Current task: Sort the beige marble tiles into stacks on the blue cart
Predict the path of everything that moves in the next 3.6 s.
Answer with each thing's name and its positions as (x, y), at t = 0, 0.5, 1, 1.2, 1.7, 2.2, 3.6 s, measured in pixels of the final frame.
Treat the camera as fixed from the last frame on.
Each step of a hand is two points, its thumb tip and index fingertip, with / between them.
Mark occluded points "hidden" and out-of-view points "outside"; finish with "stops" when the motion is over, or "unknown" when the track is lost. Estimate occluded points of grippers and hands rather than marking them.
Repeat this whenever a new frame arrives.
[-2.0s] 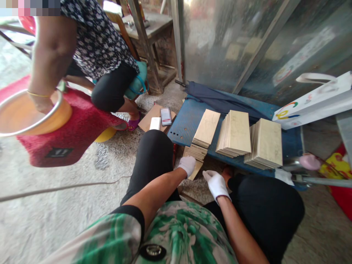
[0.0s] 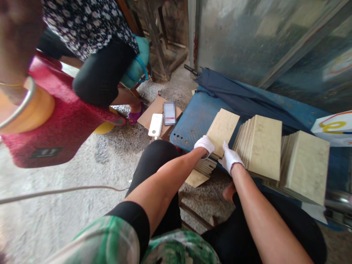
beige marble tile: (222, 132) (223, 131) (228, 128) (228, 128) (236, 118) (208, 177) (190, 196)
left hand: (212, 146)/(206, 140) (215, 146)/(212, 144) (223, 135)/(218, 137) (227, 132)/(222, 134) (231, 145)/(229, 138) (202, 168)/(207, 152) (195, 171)/(198, 164)

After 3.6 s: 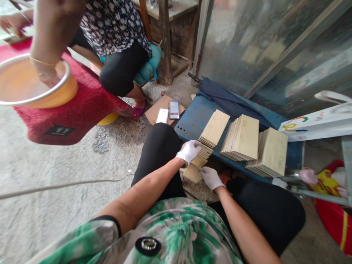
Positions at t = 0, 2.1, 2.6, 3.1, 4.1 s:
beige marble tile: (215, 127) (216, 126) (216, 125) (217, 126) (229, 119)
left hand: (199, 148)/(201, 145) (206, 138)/(203, 133) (209, 137)/(206, 132) (211, 130)/(208, 131) unknown

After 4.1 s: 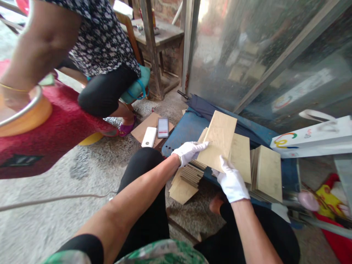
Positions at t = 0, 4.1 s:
beige marble tile: (218, 141) (180, 194)

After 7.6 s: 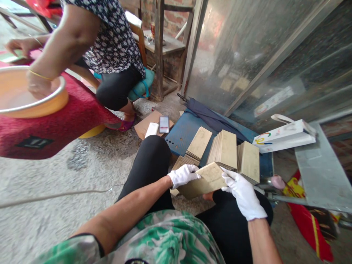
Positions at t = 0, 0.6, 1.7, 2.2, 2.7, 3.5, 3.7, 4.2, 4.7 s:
beige marble tile: (202, 181) (192, 180) (181, 183) (179, 183) stops
left hand: (201, 177)/(199, 177) (192, 171)/(197, 166) (188, 160)/(190, 158) (187, 161)/(190, 159) (187, 164)/(189, 163) (201, 149)/(191, 140) (206, 149)/(193, 135) stops
right hand: (222, 175)/(221, 170) (203, 181)/(204, 184) (181, 186)/(181, 186) (187, 177)/(186, 176) unknown

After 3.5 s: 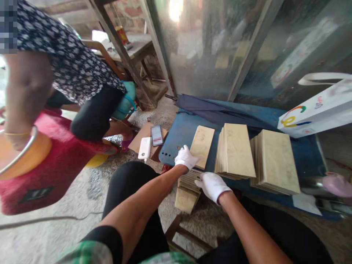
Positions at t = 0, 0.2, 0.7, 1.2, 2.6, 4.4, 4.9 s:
beige marble tile: (201, 146) (202, 144) (202, 145) (202, 145) (197, 166) hidden hidden
left hand: (201, 159)/(188, 148) (209, 154)/(190, 140) (212, 154)/(194, 139) (210, 153)/(193, 139) (209, 194)/(180, 166) unknown
right hand: (195, 181)/(200, 182) (194, 182)/(199, 182) (194, 182)/(198, 182) (195, 179)/(199, 180) (204, 159)/(204, 164) (198, 179)/(199, 176) (195, 180)/(197, 178)

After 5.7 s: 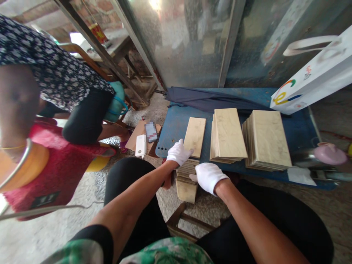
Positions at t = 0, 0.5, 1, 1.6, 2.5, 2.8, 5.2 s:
beige marble tile: (194, 136) (195, 134) (195, 132) (193, 132) (189, 158) (190, 165) (189, 196)
left hand: (191, 151)/(183, 145) (206, 146)/(186, 133) (203, 146)/(188, 132) (203, 142)/(186, 133) (199, 183)/(176, 159) (199, 192)/(178, 164) (185, 193)/(185, 197)
right hand: (192, 175)/(200, 173) (191, 174)/(199, 173) (193, 173)/(195, 174) (191, 171)/(198, 170) (193, 145)/(194, 156) (197, 147)/(196, 157) (184, 175)/(189, 173)

